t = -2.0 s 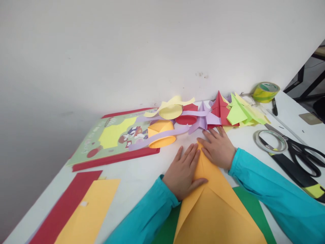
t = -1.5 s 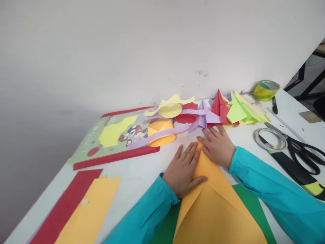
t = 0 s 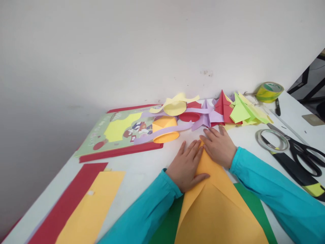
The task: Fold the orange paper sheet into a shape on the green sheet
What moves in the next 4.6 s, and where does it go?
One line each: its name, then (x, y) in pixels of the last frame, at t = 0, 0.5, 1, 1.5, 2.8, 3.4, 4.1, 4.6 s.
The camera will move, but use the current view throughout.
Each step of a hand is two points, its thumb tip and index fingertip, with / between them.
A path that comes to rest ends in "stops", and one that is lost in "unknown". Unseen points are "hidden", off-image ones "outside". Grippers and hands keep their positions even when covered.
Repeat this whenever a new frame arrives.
right hand: (204, 144)/(199, 136) (201, 151)/(200, 135) (198, 157)/(200, 136) (198, 158)/(200, 136) (198, 157)/(199, 137) stops

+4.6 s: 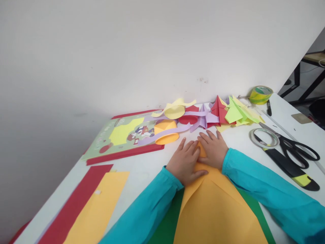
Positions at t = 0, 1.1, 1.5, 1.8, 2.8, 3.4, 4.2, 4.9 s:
left hand: (209, 173)/(201, 150) (207, 172)/(199, 152) (207, 172)/(199, 153) (206, 171)/(199, 153) (207, 172)/(200, 153) (207, 171)/(200, 153) (204, 175)/(200, 155) (204, 177)/(199, 153)

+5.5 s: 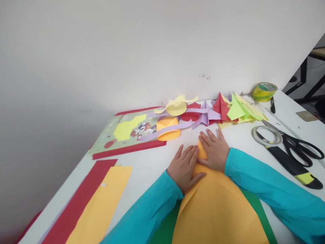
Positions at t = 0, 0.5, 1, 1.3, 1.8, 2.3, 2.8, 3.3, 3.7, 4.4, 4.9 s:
left hand: (205, 173)/(201, 149) (206, 172)/(200, 150) (204, 178)/(200, 155) (201, 177)/(198, 158) (200, 180)/(197, 159) (200, 174)/(198, 156) (199, 175)/(198, 157) (199, 174)/(198, 161) (199, 174)/(196, 164) (192, 178)/(195, 171) (188, 184)/(193, 175)
right hand: (196, 156)/(198, 137) (194, 161)/(196, 140) (194, 161)/(197, 140) (194, 163)/(197, 139) (197, 155)/(197, 139) (197, 150)/(197, 135) unknown

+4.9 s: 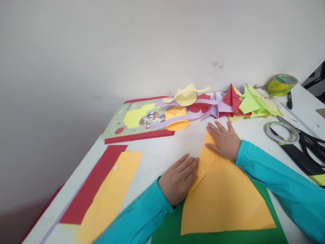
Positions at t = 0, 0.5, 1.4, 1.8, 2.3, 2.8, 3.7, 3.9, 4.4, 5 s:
left hand: (196, 174)/(201, 166) (191, 181)/(199, 173) (182, 188)/(199, 173) (181, 191)/(198, 180) (183, 196)/(194, 187) (181, 211)/(193, 196) (177, 213)/(187, 206) (175, 216)/(186, 208) (188, 190)/(198, 165) (188, 186)/(200, 170)

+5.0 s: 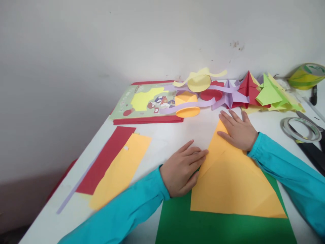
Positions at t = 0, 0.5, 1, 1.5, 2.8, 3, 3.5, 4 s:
large folded orange paper sheet: (232, 176) (231, 176) (232, 175) (232, 176) (231, 178) (229, 178) (227, 181) (227, 181)
left hand: (197, 173)/(209, 160) (190, 181)/(207, 167) (187, 186)/(203, 172) (183, 192)/(200, 179) (195, 182)/(206, 176) (207, 157)/(213, 154) (217, 122)/(222, 118) (218, 122)/(225, 116)

